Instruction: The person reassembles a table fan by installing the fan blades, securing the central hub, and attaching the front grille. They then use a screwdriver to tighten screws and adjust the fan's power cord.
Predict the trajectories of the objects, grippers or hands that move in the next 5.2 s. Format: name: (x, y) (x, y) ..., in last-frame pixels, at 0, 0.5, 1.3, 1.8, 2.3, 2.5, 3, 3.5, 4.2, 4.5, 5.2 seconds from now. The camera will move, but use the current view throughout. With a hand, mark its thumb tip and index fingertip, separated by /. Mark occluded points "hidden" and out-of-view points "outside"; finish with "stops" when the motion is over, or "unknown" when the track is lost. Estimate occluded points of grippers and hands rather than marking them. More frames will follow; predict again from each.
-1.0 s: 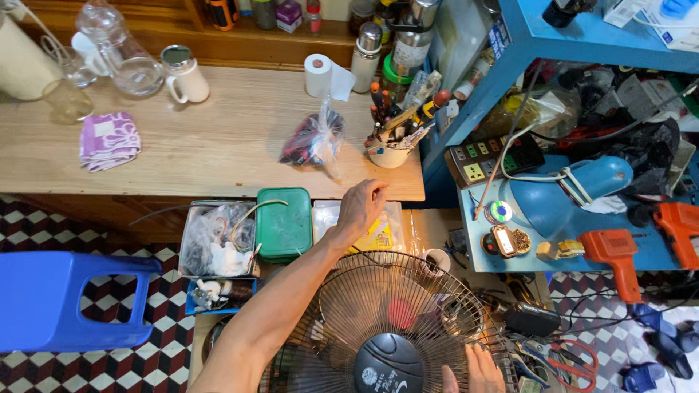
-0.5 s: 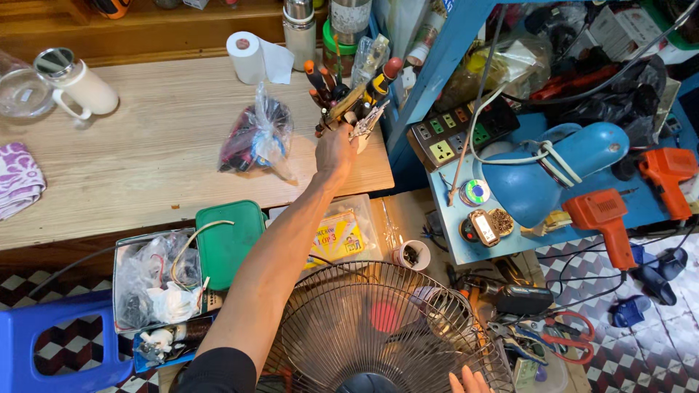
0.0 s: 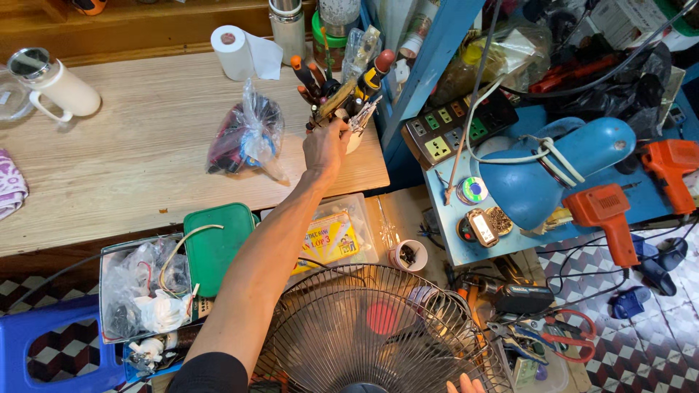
black table fan with wire grille: (366, 369) (366, 369) (366, 369) (366, 369) (366, 369) (366, 369) (366, 369) (366, 369) (366, 369) (299, 343) (329, 372)
thin white zip tie: hidden hidden hidden hidden (444, 324) (456, 336) (472, 336) (471, 347) (457, 335) (456, 318) (405, 289)
left hand: (352, 131)/(347, 127) (360, 128)/(353, 124) (353, 130)/(350, 124) (319, 167)/(320, 166) (414, 328)/(419, 309) (441, 336)/(443, 313) (468, 351)/(468, 337) (454, 346)/(470, 333) (449, 357)/(436, 337) (465, 335)/(453, 322) (391, 311)/(382, 294)
right hand: (432, 377)/(441, 352) (438, 380)/(445, 357) (447, 385)/(451, 365) (433, 363)/(443, 341) (481, 377)/(492, 344) (479, 356)/(472, 338) (482, 348)/(470, 336) (483, 361)/(491, 354) (410, 237)/(402, 232) (380, 227)/(379, 230) (410, 271)/(402, 272)

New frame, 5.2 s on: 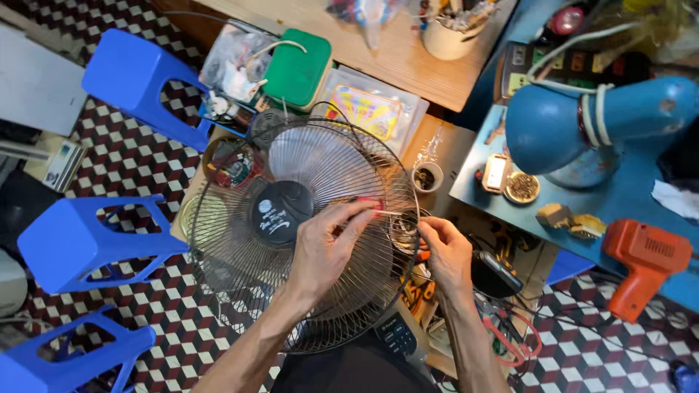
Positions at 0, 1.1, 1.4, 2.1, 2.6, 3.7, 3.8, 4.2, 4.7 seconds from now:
black table fan with wire grille: (291, 221) (322, 230) (323, 231) (325, 230) (321, 231) (320, 230) (319, 231) (321, 234) (323, 235)
thin white zip tie: (391, 213) (412, 223) (414, 225) (415, 225) (415, 227) (414, 224) (414, 224) (420, 227) (414, 225)
left hand: (366, 219)/(370, 203) (410, 228)/(413, 213) (413, 229)/(417, 214) (415, 233)/(419, 219) (412, 229)/(416, 217) (412, 232)/(416, 217) (413, 234)/(418, 218) (416, 232)/(419, 224) (412, 231)/(414, 223)
right hand: (424, 225)/(418, 222) (418, 238)/(414, 229) (419, 237)/(416, 227) (422, 235)/(420, 222) (421, 236)/(418, 224) (420, 227)/(419, 218) (421, 226)/(421, 218) (430, 230)/(428, 225) (433, 225)/(431, 221)

